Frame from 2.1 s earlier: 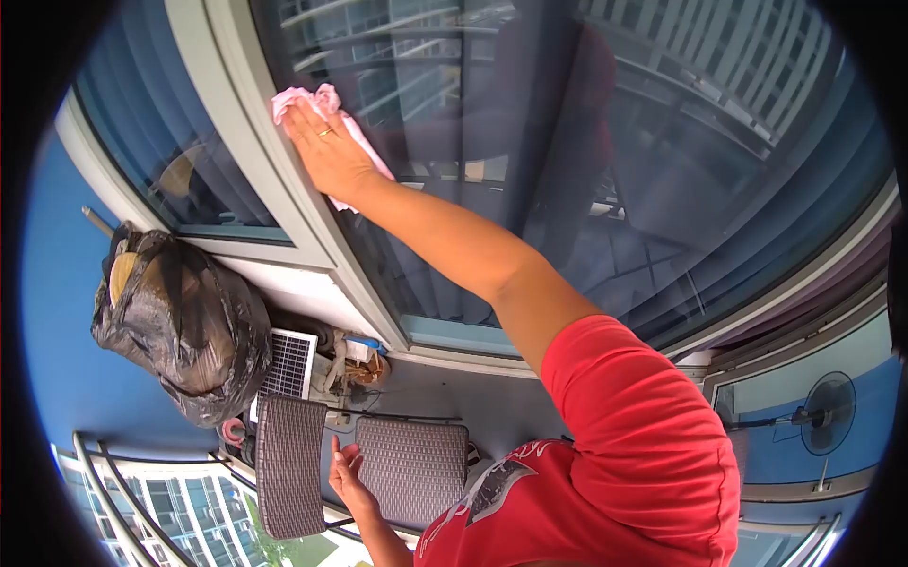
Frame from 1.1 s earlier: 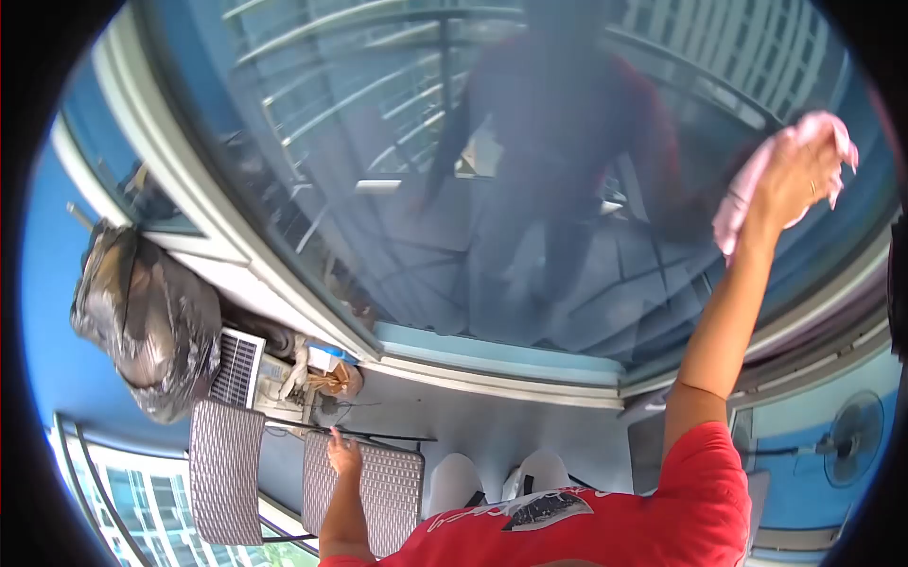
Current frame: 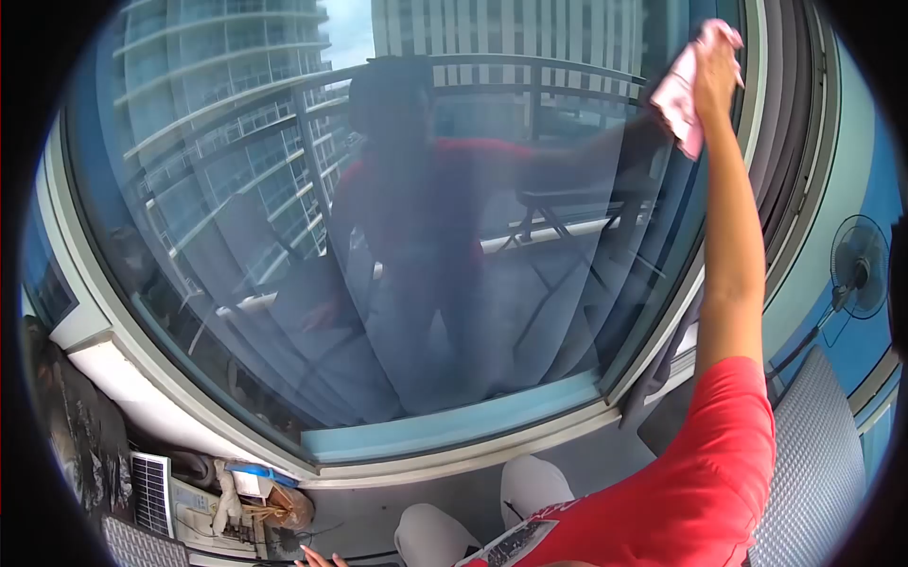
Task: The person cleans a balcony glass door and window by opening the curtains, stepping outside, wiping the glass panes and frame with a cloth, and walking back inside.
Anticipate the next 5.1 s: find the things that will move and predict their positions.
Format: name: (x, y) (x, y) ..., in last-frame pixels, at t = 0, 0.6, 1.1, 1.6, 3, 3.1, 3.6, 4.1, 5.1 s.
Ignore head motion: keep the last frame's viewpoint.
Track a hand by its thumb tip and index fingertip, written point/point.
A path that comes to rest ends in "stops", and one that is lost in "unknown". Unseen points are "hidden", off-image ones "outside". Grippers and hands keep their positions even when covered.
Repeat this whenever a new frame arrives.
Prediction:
pink cleaning cloth: (694, 85) (238, 142) (154, 238) (702, 185) (625, 230) (483, 241) (259, 342) (659, 282) (611, 334)
left hand: (336, 555)/(303, 546) (338, 559)/(305, 547) (338, 557)/(307, 545) (336, 548)/(307, 537) (341, 542)/(316, 528) (341, 541)/(316, 526) (340, 542)/(313, 527) (342, 543)/(319, 529) (342, 543)/(321, 529)
right hand: (687, 40)/(700, 22) (171, 93)/(184, 26) (126, 237)/(106, 209) (701, 147)/(720, 135) (618, 199)/(645, 180) (468, 215)/(492, 179) (252, 353)/(230, 329) (654, 267)/(678, 248) (599, 326)/(622, 303)

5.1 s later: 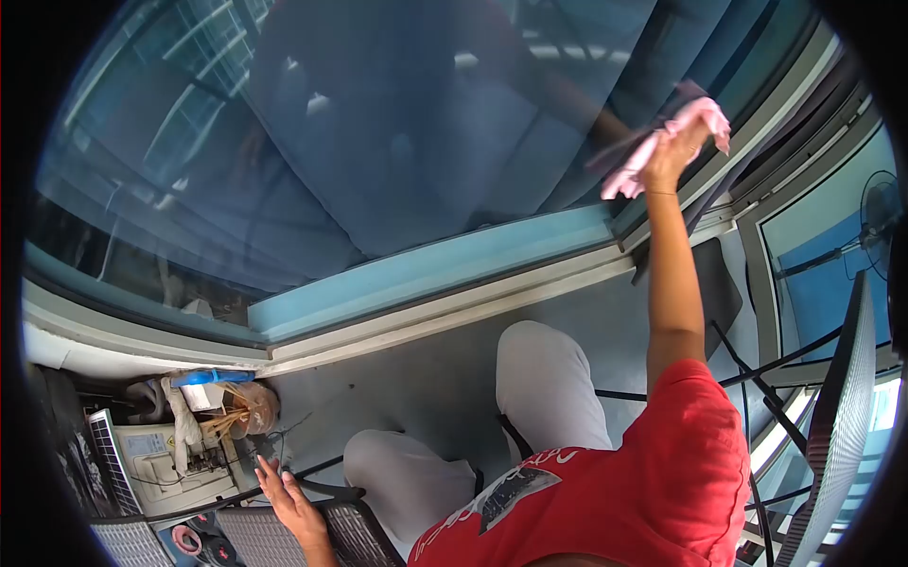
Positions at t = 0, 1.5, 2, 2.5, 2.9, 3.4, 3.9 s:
pink cleaning cloth: (667, 145) (551, 183) (215, 314) (638, 203) (335, 259) (221, 321) (332, 290)
right hand: (650, 128)/(685, 104) (523, 179)/(562, 154) (230, 329)/(200, 321) (638, 188)/(659, 177) (331, 283)/(318, 264) (233, 339)/(209, 335) (341, 312)/(321, 299)

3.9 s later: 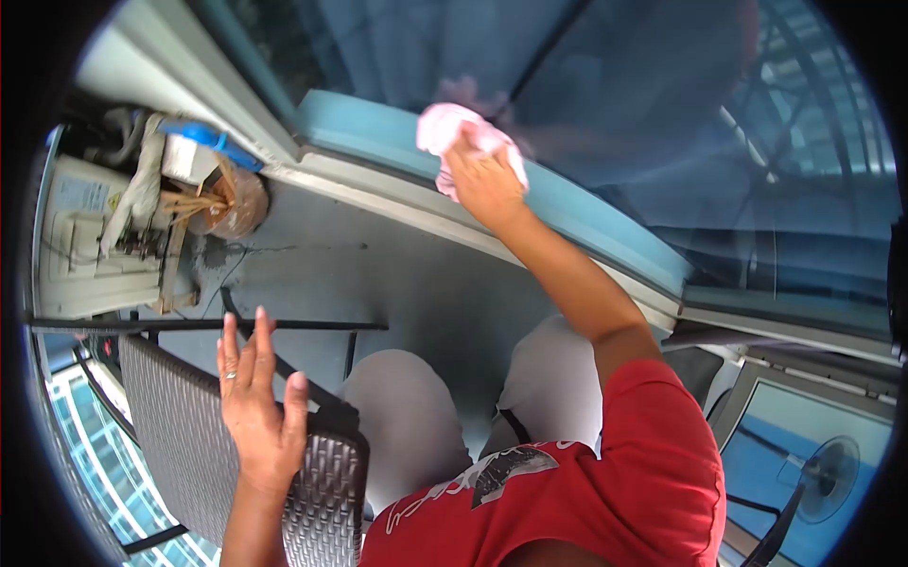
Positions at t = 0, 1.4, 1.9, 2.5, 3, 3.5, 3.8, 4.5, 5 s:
pink cleaning cloth: (465, 142) (307, 107) (588, 244) (684, 278) (300, 131) (500, 210) (638, 280) (720, 355) (783, 321)
left hand: (301, 370)/(258, 311) (313, 383)/(273, 317) (294, 360)/(262, 311) (299, 362)/(272, 313) (309, 380)/(272, 318) (308, 362)/(271, 313) (292, 363)/(269, 316) (278, 354)/(258, 312) (286, 351)/(263, 310)
right hand: (453, 172)/(446, 141) (313, 141)/(282, 131) (593, 248)/(577, 250) (682, 292)/(664, 288) (312, 150)/(305, 143) (507, 223)/(489, 206) (637, 290)/(626, 282) (734, 346)/(734, 341) (762, 320)/(785, 316)

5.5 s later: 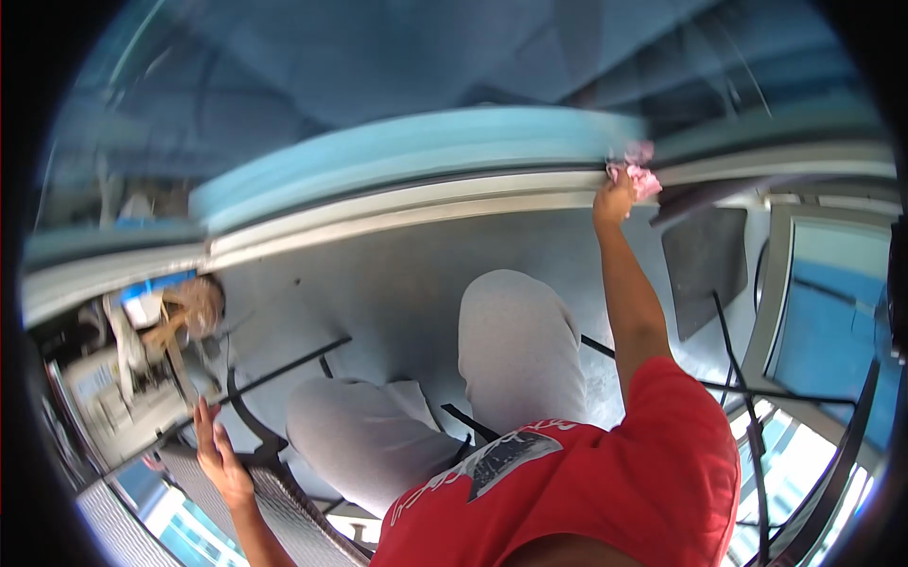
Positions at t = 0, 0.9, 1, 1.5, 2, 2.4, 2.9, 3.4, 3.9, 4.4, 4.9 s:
pink cleaning cloth: (634, 179) (143, 316) (80, 323) (115, 269) (210, 247) (319, 217) (276, 279) (219, 332) (353, 208) (190, 262) (233, 238)
left hand: (215, 426)/(201, 400) (209, 438)/(185, 403) (211, 438)/(185, 403) (214, 438)/(188, 407) (214, 435)/(190, 404) (217, 434)/(194, 402) (193, 382)/(166, 343) (261, 384)/(245, 346) (278, 410)/(265, 360) (263, 401)/(246, 347) (255, 397)/(233, 340)
right hand: (608, 182)/(614, 166) (133, 315)/(134, 298) (80, 323)/(65, 306) (139, 268)/(112, 268) (220, 260)/(210, 245) (336, 225)/(317, 214) (270, 268)/(269, 257) (223, 279)/(219, 307) (360, 210)/(347, 196) (200, 259)/(188, 257) (230, 252)/(222, 242)

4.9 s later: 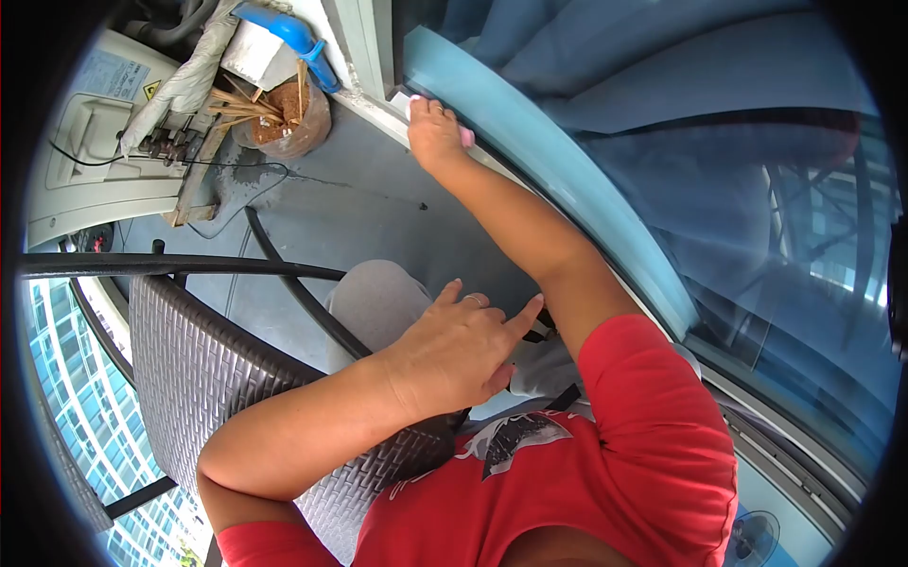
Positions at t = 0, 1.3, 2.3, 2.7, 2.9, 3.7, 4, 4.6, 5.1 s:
pink cleaning cloth: (438, 122) (671, 347) (679, 358) (640, 324) (624, 317) (677, 304) (652, 316) (736, 323) (707, 360)
left hand: (503, 366)/(529, 297) (393, 275)/(401, 232) (657, 330)/(682, 284) (686, 273)/(673, 260) (689, 317)/(686, 281) (669, 238)/(686, 245) (611, 238)/(587, 133) (549, 281)/(748, 232) (532, 229)/(575, 187)
right hand: (421, 127)/(420, 110) (660, 348)/(674, 344) (743, 345)/(732, 330) (585, 427)/(592, 388) (689, 332)/(669, 339) (745, 323)/(739, 323) (742, 316)/(745, 296) (768, 327)/(775, 339) (769, 330)/(764, 329)

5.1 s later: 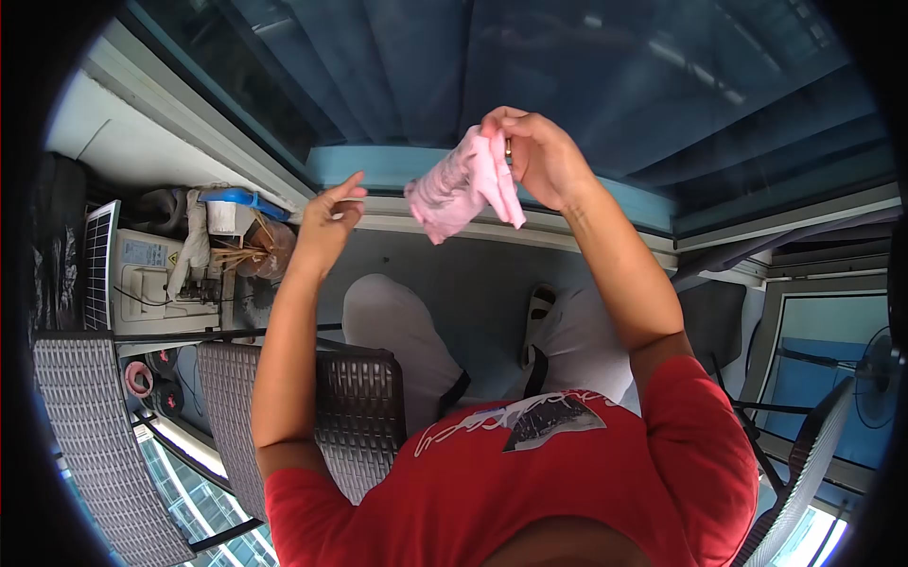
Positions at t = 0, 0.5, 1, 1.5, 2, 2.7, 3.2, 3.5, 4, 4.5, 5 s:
pink cleaning cloth: (464, 184) (461, 205) (448, 211) (474, 225) (717, 235) (826, 184) (723, 238) (867, 241) (708, 227) (586, 166) (279, 149)
left hand: (358, 210)/(364, 176) (428, 174)/(468, 179) (423, 190)/(425, 171) (454, 205)/(458, 179) (472, 189)/(461, 157) (423, 190)/(407, 164) (455, 181)/(442, 154) (460, 174)/(447, 149) (442, 183)/(422, 159) (410, 237)/(407, 210) (430, 287)/(431, 263)
right hand: (504, 124)/(490, 128) (481, 182)/(450, 150) (447, 188)/(443, 194) (477, 212)/(482, 192) (729, 242)/(737, 238) (822, 199)/(826, 182) (733, 244)/(738, 234) unknown

